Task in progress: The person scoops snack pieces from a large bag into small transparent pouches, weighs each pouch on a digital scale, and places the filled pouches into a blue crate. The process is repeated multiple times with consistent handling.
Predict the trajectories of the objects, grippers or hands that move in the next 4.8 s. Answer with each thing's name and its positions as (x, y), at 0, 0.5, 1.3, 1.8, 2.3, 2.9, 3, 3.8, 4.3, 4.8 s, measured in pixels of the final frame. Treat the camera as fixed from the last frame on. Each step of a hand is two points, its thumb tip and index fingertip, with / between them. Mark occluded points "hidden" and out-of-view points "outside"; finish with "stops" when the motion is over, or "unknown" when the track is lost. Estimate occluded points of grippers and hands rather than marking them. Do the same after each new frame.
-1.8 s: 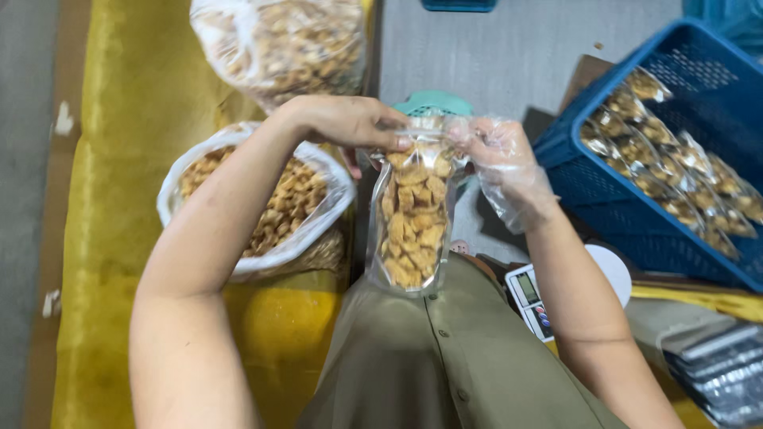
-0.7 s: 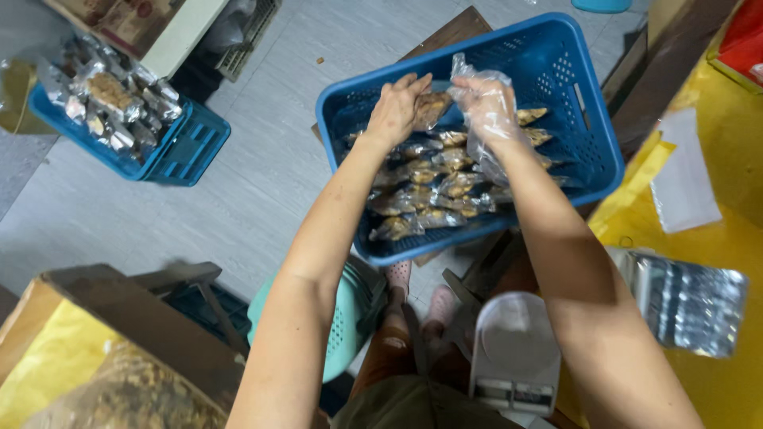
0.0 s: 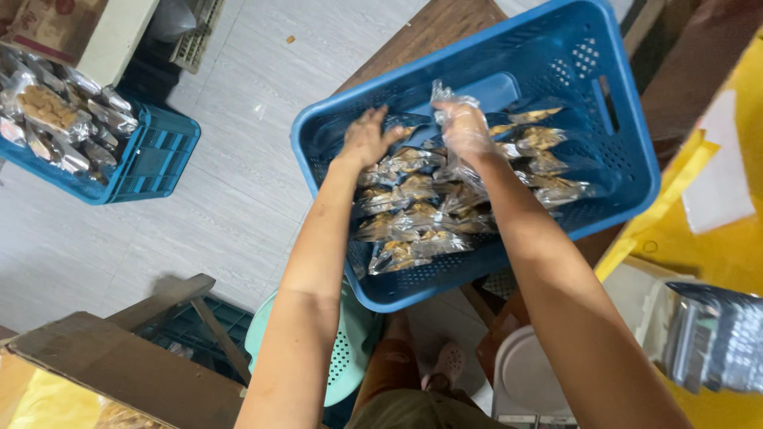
sealed clear snack pouch: (409, 131) (342, 129) (342, 129) (342, 129) hidden hidden hidden hidden hidden hidden
clear pouch with silver foil back: hidden hidden (548, 205) (513, 209) outside outside outside outside outside outside
left hand: (401, 127)/(384, 103) (503, 186)/(491, 175) (523, 197)/(524, 186) (498, 215)/(497, 209) outside outside outside outside outside outside
right hand: (450, 124)/(434, 106) (555, 147)/(551, 129) (604, 185)/(598, 169) (561, 191)/(551, 178) outside outside outside outside outside outside

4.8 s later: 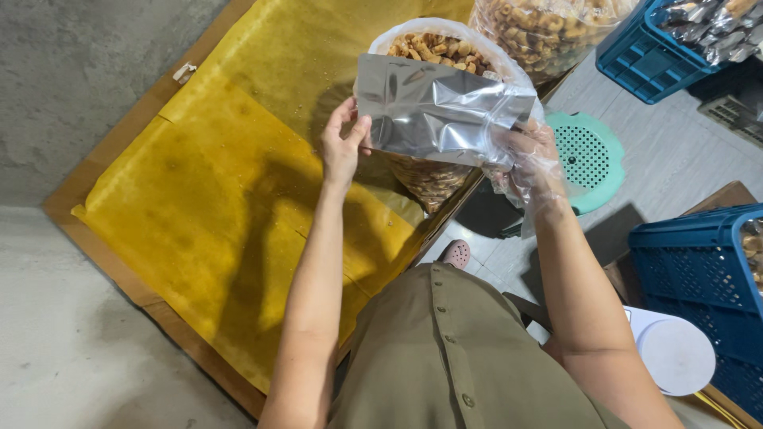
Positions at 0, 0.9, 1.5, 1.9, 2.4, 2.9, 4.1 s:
clear pouch with silver foil back: (441, 112) (453, 130) (444, 128) (446, 124) (448, 130) (457, 131) (462, 124)
left hand: (365, 118)/(357, 100) (395, 133)/(391, 123) (399, 129)/(381, 106) (352, 122)/(376, 107) (382, 133)/(380, 110) (379, 137)/(387, 121) (403, 133)/(401, 120)
right hand: (497, 135)/(494, 122) (492, 146)/(485, 144) (485, 148)/(474, 149) (498, 143)/(492, 138) (498, 147)/(495, 137) (501, 146)/(495, 134) (504, 154)/(497, 146)

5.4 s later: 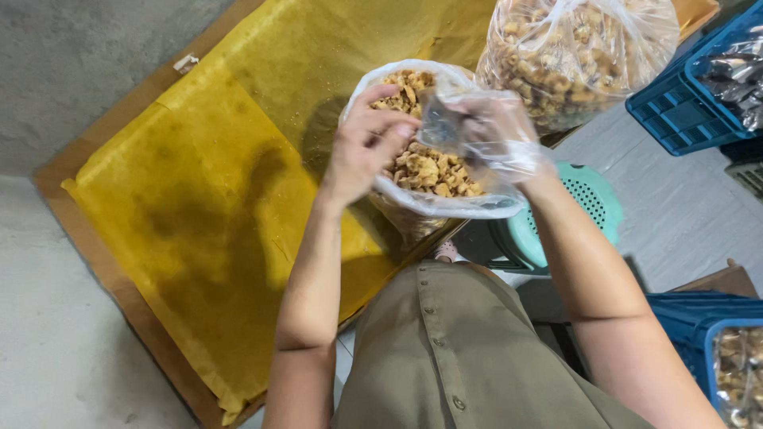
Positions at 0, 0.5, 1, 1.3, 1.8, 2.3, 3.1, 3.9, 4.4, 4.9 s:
clear pouch with silver foil back: (447, 122) (367, 52) (329, 90) (343, 75) (358, 91) (415, 106) (456, 88) (400, 87) (396, 79) (384, 83)
handful of golden snack pieces: hidden hidden hidden hidden hidden (476, 97) (481, 72) hidden hidden hidden
left hand: (395, 132)/(397, 123) (339, 56)/(352, 16) (301, 102)/(309, 57) (316, 92)/(327, 49) (334, 101)/(344, 64) (399, 113)/(410, 61) (467, 109)/(443, 62) (388, 93)/(389, 51) (375, 90)/(376, 50) (365, 93)/(368, 53)
right hand: (467, 117)/(451, 108) (412, 73)/(402, 47) (404, 165)/(388, 121) (410, 163)/(394, 123) (419, 169)/(406, 128) (480, 70)/(477, 58) (513, 17)/(533, 2) (477, 194)/(454, 160) (415, 146)/(421, 109) (411, 177)/(413, 120)

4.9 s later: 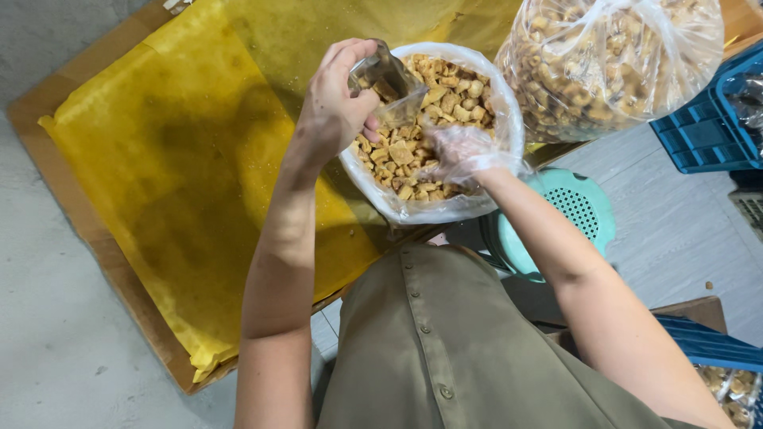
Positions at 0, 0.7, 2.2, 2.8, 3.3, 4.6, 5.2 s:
clear pouch with silver foil back: (390, 88) (400, 93) (437, 93) (388, 88) (370, 83) (452, 105) (404, 80)
left hand: (367, 98)/(375, 52) (381, 107)/(385, 53) (420, 95)/(434, 55) (368, 92)/(379, 50) (346, 94)/(355, 40) (435, 104)/(446, 69) (378, 86)/(396, 38)
right hand: (410, 181)/(420, 119) (444, 103)/(444, 86) (499, 47)/outside (422, 155)/(432, 95) (428, 156)/(431, 138) (501, 42)/(519, 14) (398, 154)/(408, 132)

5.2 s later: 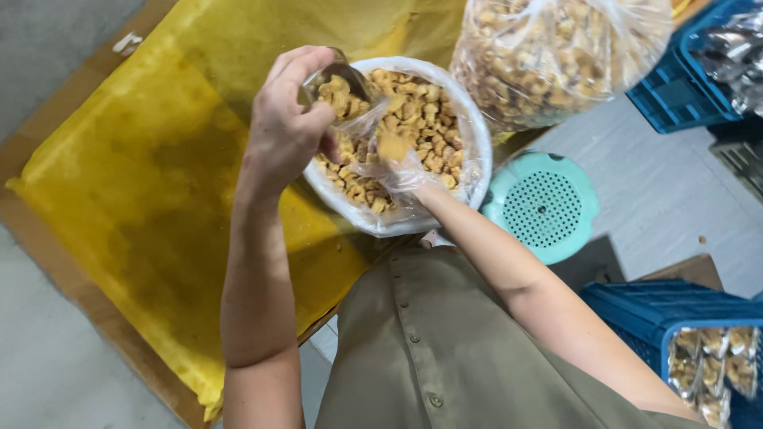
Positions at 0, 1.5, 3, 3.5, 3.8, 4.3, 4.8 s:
clear pouch with silver foil back: (345, 101) (384, 106) (372, 120) (336, 122) (347, 120) (385, 132) (369, 130)
left hand: (319, 112)/(329, 61) (362, 108)/(374, 68) (348, 131)/(363, 88) (314, 133)/(325, 89) (326, 136)/(337, 90) (360, 131)/(373, 89) (347, 131)/(357, 89)
right hand: (364, 166)/(371, 144) (520, 205)/(518, 191) (461, 127)/(453, 114) (410, 137)/(402, 131) (400, 144)/(399, 149) (435, 62)/(426, 45) (428, 155)/(434, 150)

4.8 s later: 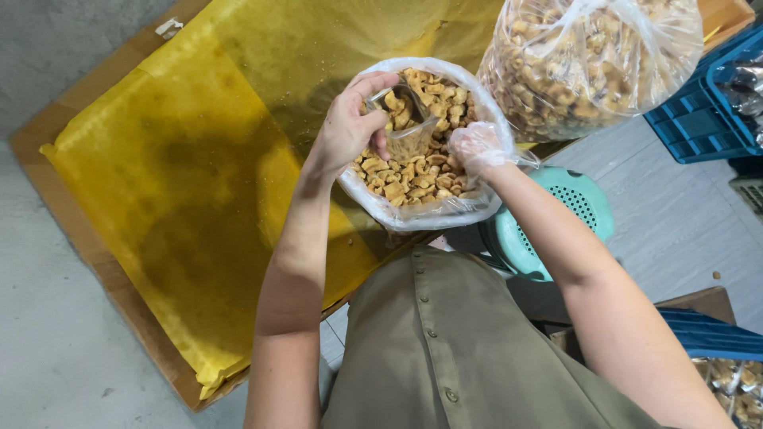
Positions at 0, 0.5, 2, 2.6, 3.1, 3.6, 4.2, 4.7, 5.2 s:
clear pouch with silver foil back: (403, 120) (407, 120) (651, 288) outside outside outside outside outside (657, 350)
left hand: (383, 119)/(395, 79) (383, 123)/(400, 81) (646, 273)/(684, 264) outside outside outside outside outside (688, 388)/(689, 350)
right hand: (454, 154)/(461, 150) (457, 133)/(470, 141) (737, 296)/(722, 282) outside outside outside outside outside (614, 360)/(609, 326)

